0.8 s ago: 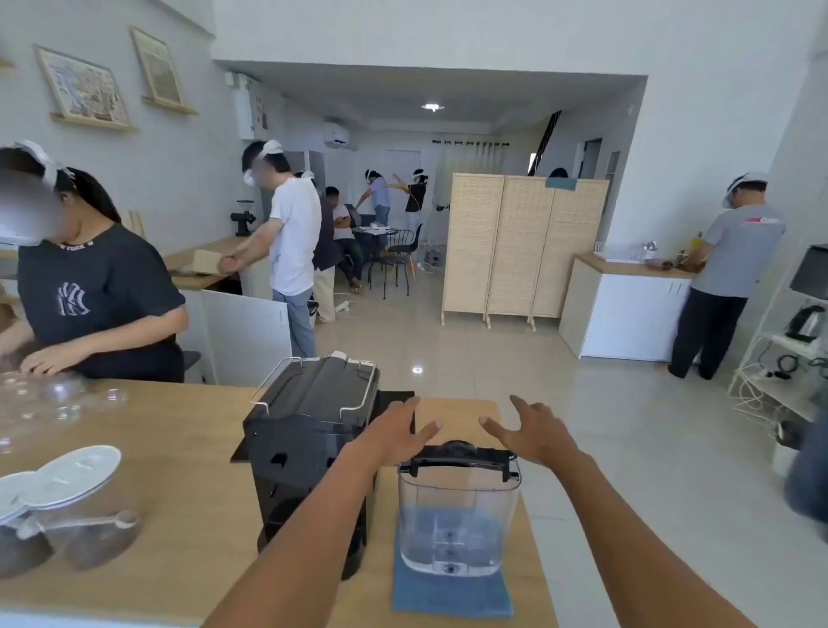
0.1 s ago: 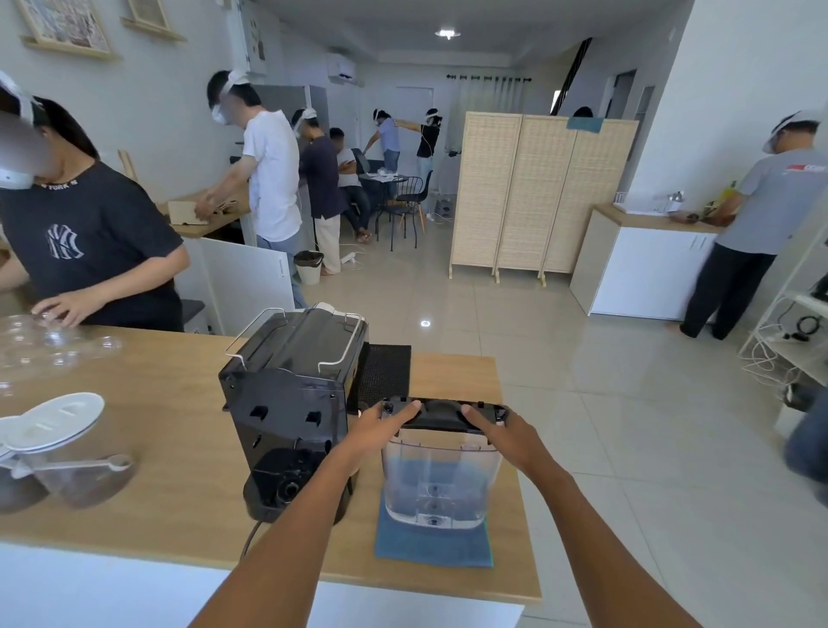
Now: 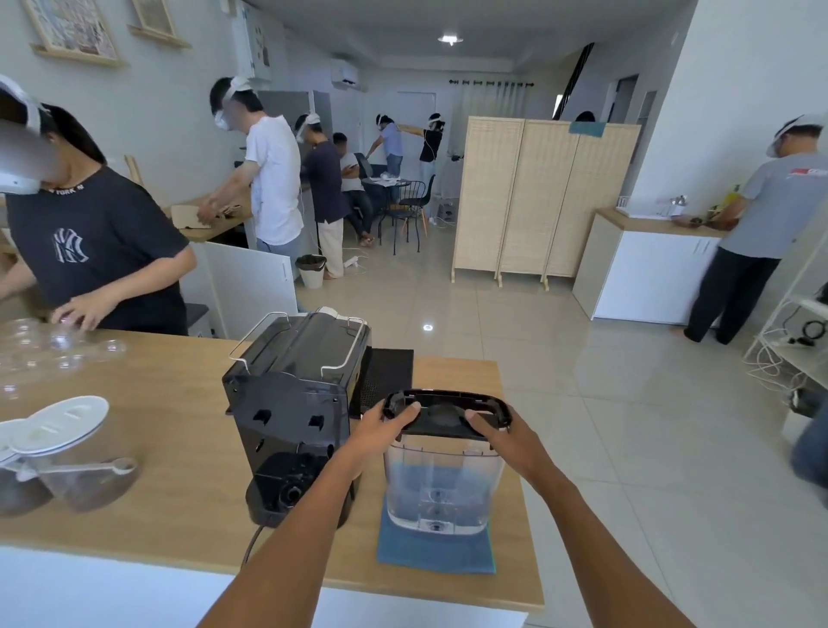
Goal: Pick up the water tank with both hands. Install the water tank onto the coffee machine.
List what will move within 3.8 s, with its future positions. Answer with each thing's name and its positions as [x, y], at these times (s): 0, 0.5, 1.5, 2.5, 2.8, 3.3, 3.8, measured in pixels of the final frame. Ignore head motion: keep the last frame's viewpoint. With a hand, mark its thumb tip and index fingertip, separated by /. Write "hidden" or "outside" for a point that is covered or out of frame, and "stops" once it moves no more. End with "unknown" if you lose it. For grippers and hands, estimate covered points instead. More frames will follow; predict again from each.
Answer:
clear water tank with black lid: [442, 469] [442, 468] [442, 469] [442, 464] [432, 467] [311, 450] [238, 419]
left hand: [419, 403]/[411, 406] [424, 382]/[403, 367] [425, 419]/[389, 380] [420, 422]/[379, 404] [402, 433]/[356, 415] [282, 410]/[245, 390] [213, 381]/[200, 367]
right hand: [467, 412]/[481, 405] [474, 393]/[498, 376] [473, 435]/[502, 392] [487, 430]/[497, 415] [478, 440]/[495, 413] [363, 425]/[392, 398] [296, 396]/[333, 371]

